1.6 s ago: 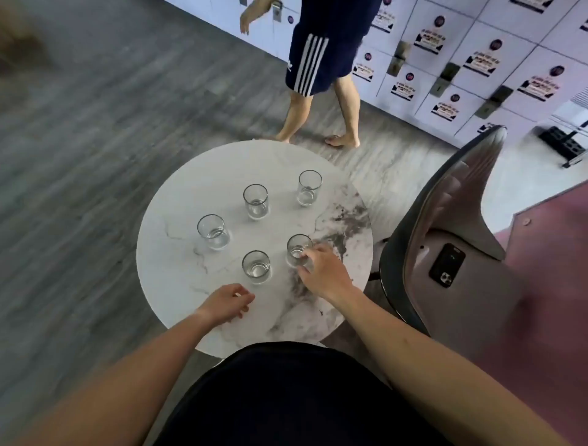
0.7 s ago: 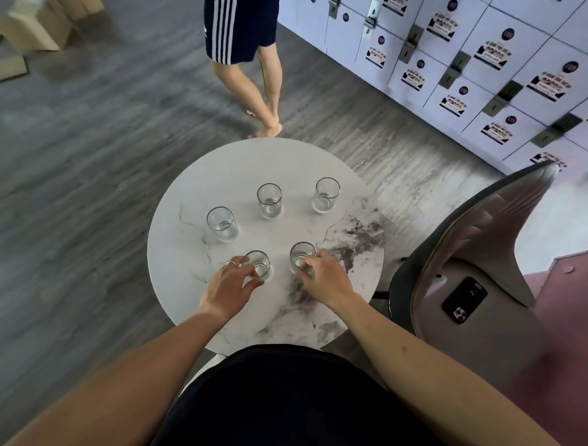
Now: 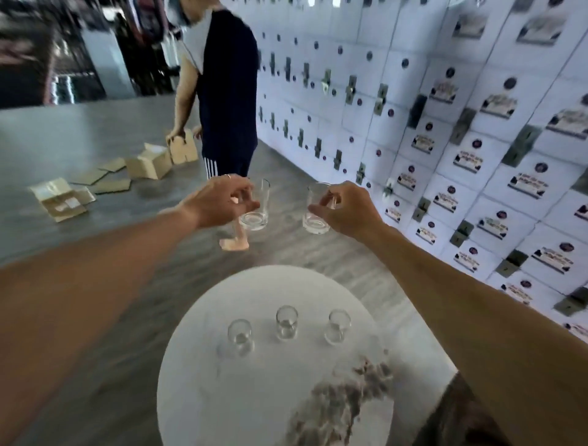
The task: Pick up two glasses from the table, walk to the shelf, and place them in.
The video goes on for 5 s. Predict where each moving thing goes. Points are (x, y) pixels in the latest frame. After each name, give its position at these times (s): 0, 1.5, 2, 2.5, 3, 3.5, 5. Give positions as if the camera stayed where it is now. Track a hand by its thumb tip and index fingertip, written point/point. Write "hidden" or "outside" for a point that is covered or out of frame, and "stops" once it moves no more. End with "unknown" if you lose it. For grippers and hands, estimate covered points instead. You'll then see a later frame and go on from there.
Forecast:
clear drinking glass: (254, 204) outside hidden hidden hidden hidden hidden
clear drinking glass: (318, 209) outside hidden hidden hidden hidden hidden
left hand: (257, 205)/(250, 199) outside unknown
right hand: (309, 209)/(321, 210) outside unknown

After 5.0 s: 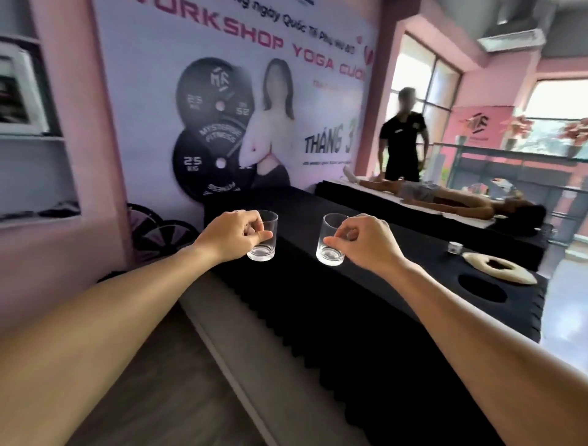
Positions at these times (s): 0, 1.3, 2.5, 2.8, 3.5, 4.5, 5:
clear drinking glass: (263, 235) (77, 168) outside outside outside outside outside
clear drinking glass: (333, 239) (123, 163) outside outside outside outside outside
left hand: (271, 236)/(259, 237) (82, 165)/(73, 168) outside outside outside outside outside
right hand: (324, 242)/(334, 244) (117, 165)/(125, 165) outside outside outside outside outside

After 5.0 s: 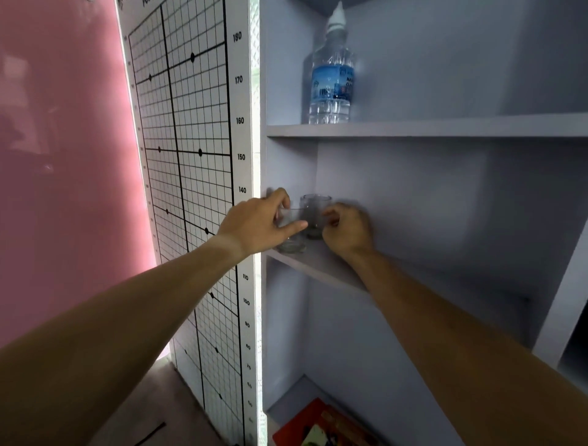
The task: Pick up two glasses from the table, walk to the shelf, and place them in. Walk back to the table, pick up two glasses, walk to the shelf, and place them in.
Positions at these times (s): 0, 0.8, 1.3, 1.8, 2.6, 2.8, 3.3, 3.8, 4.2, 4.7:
left hand: (305, 222)/(286, 207) (314, 220)/(292, 200) (236, 233)/(222, 233) outside unknown
right hand: (330, 227)/(322, 219) (335, 228)/(328, 223) (268, 242)/(267, 241) outside outside outside outside outside outside outside

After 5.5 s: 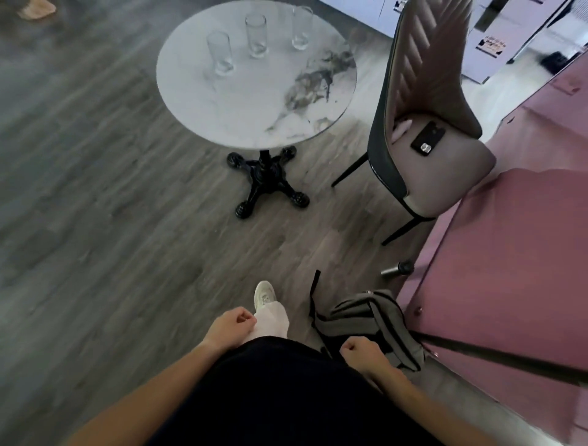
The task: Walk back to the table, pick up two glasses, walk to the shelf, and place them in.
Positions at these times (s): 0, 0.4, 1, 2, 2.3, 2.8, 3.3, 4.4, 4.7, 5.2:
clear drinking glass: (221, 53) (221, 53) (221, 53) (215, 43) outside outside outside outside outside hidden
clear drinking glass: (257, 36) (257, 36) (257, 36) (256, 29) outside outside outside outside outside outside
left hand: (252, 318)/(253, 322) (237, 243)/(237, 248) (231, 87)/(223, 81) (216, 46)/(214, 51) outside/(173, 1) outside outside outside outside unknown
right hand: (345, 347)/(342, 356) (320, 245)/(316, 251) (308, 89)/(310, 91) (258, 31)/(259, 37) outside outside outside outside outside unknown

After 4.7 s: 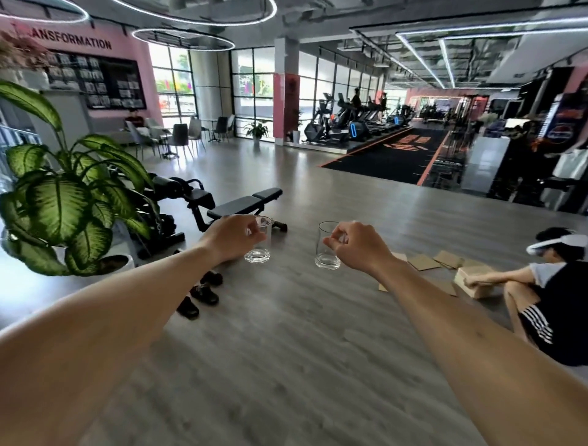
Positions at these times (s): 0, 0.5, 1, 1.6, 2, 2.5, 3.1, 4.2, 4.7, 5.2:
clear drinking glass: (258, 240) (224, 191) (167, 166) (79, 158) outside outside outside outside outside hidden
clear drinking glass: (328, 246) (271, 191) (207, 167) (116, 151) (42, 144) outside outside outside outside outside
left hand: (264, 236)/(254, 237) (226, 186)/(221, 188) (169, 164)/(165, 166) (79, 156)/(75, 158) outside outside outside outside outside unknown
right hand: (324, 239)/(330, 242) (265, 186)/(270, 189) (203, 165)/(208, 166) (113, 148)/(117, 150) (37, 141)/(43, 143) outside outside outside outside unknown

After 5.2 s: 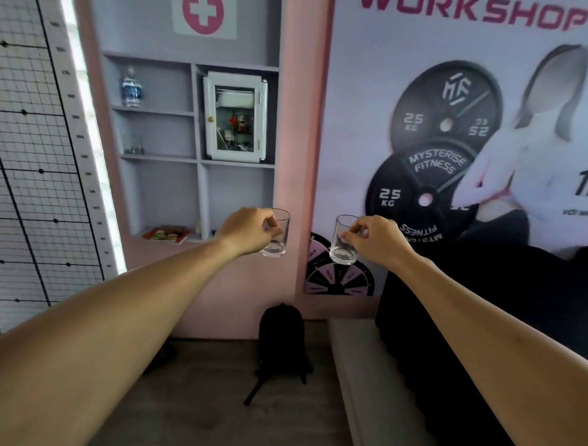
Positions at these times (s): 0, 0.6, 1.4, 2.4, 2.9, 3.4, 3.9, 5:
clear drinking glass: (275, 233) (222, 186) (160, 161) (134, 143) (135, 144) (136, 144) (135, 144) (144, 144)
clear drinking glass: (345, 239) (267, 190) (187, 161) (156, 145) (151, 144) stops
left hand: (284, 231)/(275, 231) (226, 184)/(221, 186) (163, 158)/(160, 160) (137, 143)/(134, 143) (137, 143)/(133, 144) (140, 141)/(134, 135) (141, 148)/(128, 136) (140, 153)/(139, 150)
right hand: (342, 235)/(347, 240) (265, 188)/(269, 190) (184, 159)/(187, 161) (154, 142)/(156, 144) (150, 147)/(156, 134) (151, 147)/(156, 138) (153, 143)/(157, 138) (155, 140)/(155, 137)

